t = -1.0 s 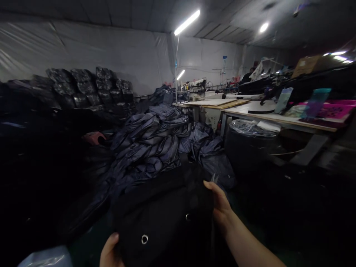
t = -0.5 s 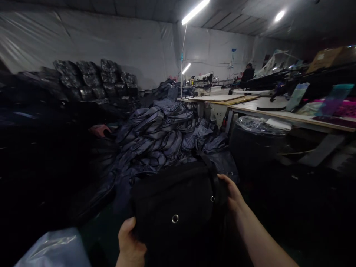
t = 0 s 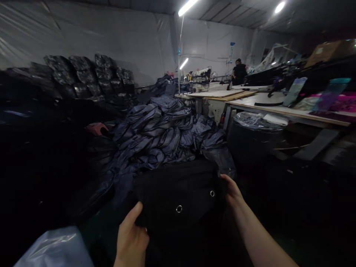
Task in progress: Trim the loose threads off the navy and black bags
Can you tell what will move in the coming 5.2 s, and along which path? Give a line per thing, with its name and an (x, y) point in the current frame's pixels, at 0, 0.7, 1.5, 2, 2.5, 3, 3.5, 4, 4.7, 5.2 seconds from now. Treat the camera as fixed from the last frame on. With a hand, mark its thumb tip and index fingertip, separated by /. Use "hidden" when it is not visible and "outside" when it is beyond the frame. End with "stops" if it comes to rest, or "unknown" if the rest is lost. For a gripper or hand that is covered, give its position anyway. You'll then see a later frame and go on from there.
black bag with metal eyelets: (179, 211) (159, 221) (164, 239) (166, 241) (167, 232) (171, 236) (170, 239) (169, 238) (169, 217) (167, 218)
small thread snips: hidden (212, 208) (208, 206) (208, 213) (208, 214) (209, 216) (209, 213) (210, 220) hidden hidden
right hand: (217, 177)/(217, 175) (203, 193)/(200, 198) (196, 224)/(189, 207) (196, 236)/(188, 217) (197, 241)/(189, 222) (198, 240)/(192, 224) (197, 213)/(188, 210) (200, 242)/(186, 221) (199, 181)/(206, 191) (195, 179)/(205, 190)

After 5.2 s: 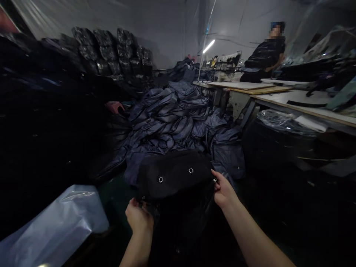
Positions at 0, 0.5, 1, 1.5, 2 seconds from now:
black bag with metal eyelets: (177, 199) (172, 190) (138, 182) (150, 202) (167, 204)
small thread snips: hidden (215, 175) (214, 159) (222, 189) hidden
left hand: (152, 197)/(155, 195) (140, 174)/(140, 179) (73, 137)/(76, 145) (106, 165)/(106, 163) (127, 166)/(130, 163)
right hand: (211, 169)/(219, 181) (200, 177)/(205, 176) (197, 155)/(195, 150) (205, 193)/(194, 192) (236, 183)/(235, 182)

